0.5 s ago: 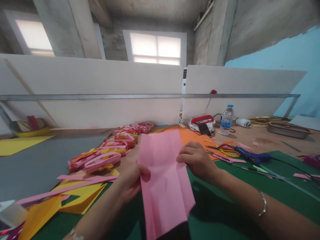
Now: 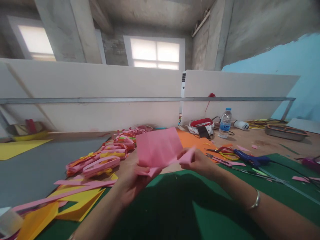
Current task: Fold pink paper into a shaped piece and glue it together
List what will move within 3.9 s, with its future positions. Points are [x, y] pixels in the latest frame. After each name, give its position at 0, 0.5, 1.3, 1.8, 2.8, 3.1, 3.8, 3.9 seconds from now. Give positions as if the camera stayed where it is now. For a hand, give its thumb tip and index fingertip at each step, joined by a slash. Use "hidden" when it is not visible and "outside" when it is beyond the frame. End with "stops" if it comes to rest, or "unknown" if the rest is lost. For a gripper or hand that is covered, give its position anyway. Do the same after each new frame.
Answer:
pink paper sheet: [160, 151] [161, 159] [167, 185] [171, 194] [163, 195] [163, 190] [167, 166] [166, 166]
left hand: [153, 168]/[151, 156] [139, 143]/[150, 148] [153, 166]/[156, 157] [173, 172]/[176, 176] [157, 174]/[151, 184] [149, 172]/[145, 179] [146, 156]/[139, 140] [145, 155]/[142, 146]
right hand: [180, 166]/[178, 161] [181, 157]/[183, 162] [181, 168]/[176, 160] [175, 175]/[171, 166] [180, 162]/[178, 165] [182, 159]/[181, 161] [187, 148]/[190, 148] [187, 148]/[188, 147]

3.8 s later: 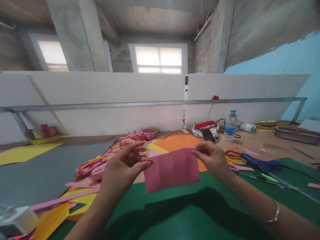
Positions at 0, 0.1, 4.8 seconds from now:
pink paper sheet: [171, 170] [171, 170] [174, 237]
right hand: [191, 151]/[194, 152] [191, 151]/[193, 151] outside

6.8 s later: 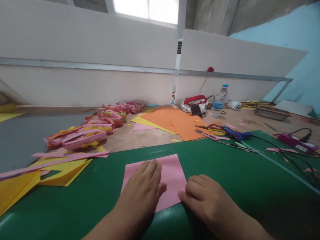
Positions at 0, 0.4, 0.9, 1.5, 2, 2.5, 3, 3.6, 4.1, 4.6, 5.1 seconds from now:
pink paper sheet: [161, 180] [160, 181] [156, 182] [158, 180] [153, 183] [152, 186] [150, 159] [159, 161] [159, 172] [166, 189] [136, 161]
left hand: [162, 183]/[162, 169] [168, 192]/[158, 161] [164, 190]/[153, 160] [170, 191]/[154, 160] [147, 186]/[135, 164] [132, 192]/[126, 169] [121, 175]/[124, 184] [132, 165]/[135, 172] [130, 156]/[133, 166] [155, 149]/[152, 155] [133, 132]/[131, 140]
right hand: [186, 198]/[181, 200] [188, 201]/[180, 200] [162, 192]/[154, 164] [174, 177]/[167, 157] [179, 175]/[172, 157] [168, 164]/[170, 161] [168, 144]/[169, 146] [172, 127]/[166, 132] [172, 130]/[173, 137] [163, 143]/[164, 148] [165, 149]/[170, 155]

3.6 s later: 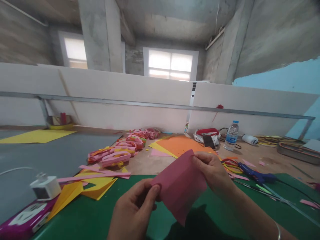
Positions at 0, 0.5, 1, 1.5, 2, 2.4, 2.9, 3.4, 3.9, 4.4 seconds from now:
pink paper sheet: [180, 185] [180, 197] [184, 217] [157, 185] [161, 180] [160, 166] [155, 192] [151, 193] [155, 200] [156, 195]
small metal thread snips: [230, 175] [230, 175] [230, 175] [230, 175] [230, 175] [230, 175] [230, 175] [230, 175] [222, 170] [216, 166]
left hand: [161, 185]/[162, 193] [160, 178]/[160, 187] [175, 175]/[172, 181] [158, 158]/[154, 165] [156, 158]/[152, 164] [151, 152]/[146, 159] [165, 160]/[163, 158] [161, 161]/[158, 167] [165, 174]/[165, 169] [164, 171]/[165, 165]
right hand: [191, 158]/[185, 162] [190, 160]/[189, 166] [182, 171]/[182, 176] [182, 178]/[186, 184] [183, 170]/[185, 177] [177, 175]/[178, 178] [176, 189]/[177, 189] [175, 189]/[177, 191] [194, 167]/[194, 169] [217, 170]/[218, 166]

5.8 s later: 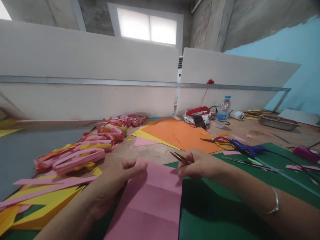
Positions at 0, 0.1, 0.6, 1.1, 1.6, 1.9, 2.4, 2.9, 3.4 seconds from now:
pink paper sheet: [151, 202] [152, 203] [141, 197] stops
right hand: [179, 179]/[184, 177] [178, 181]/[183, 179] [181, 160]/[182, 172] [178, 160]/[182, 175] [178, 162]/[181, 177] [178, 163]/[181, 177] [179, 164]/[180, 177] [181, 169]/[184, 178] [180, 169]/[183, 178]

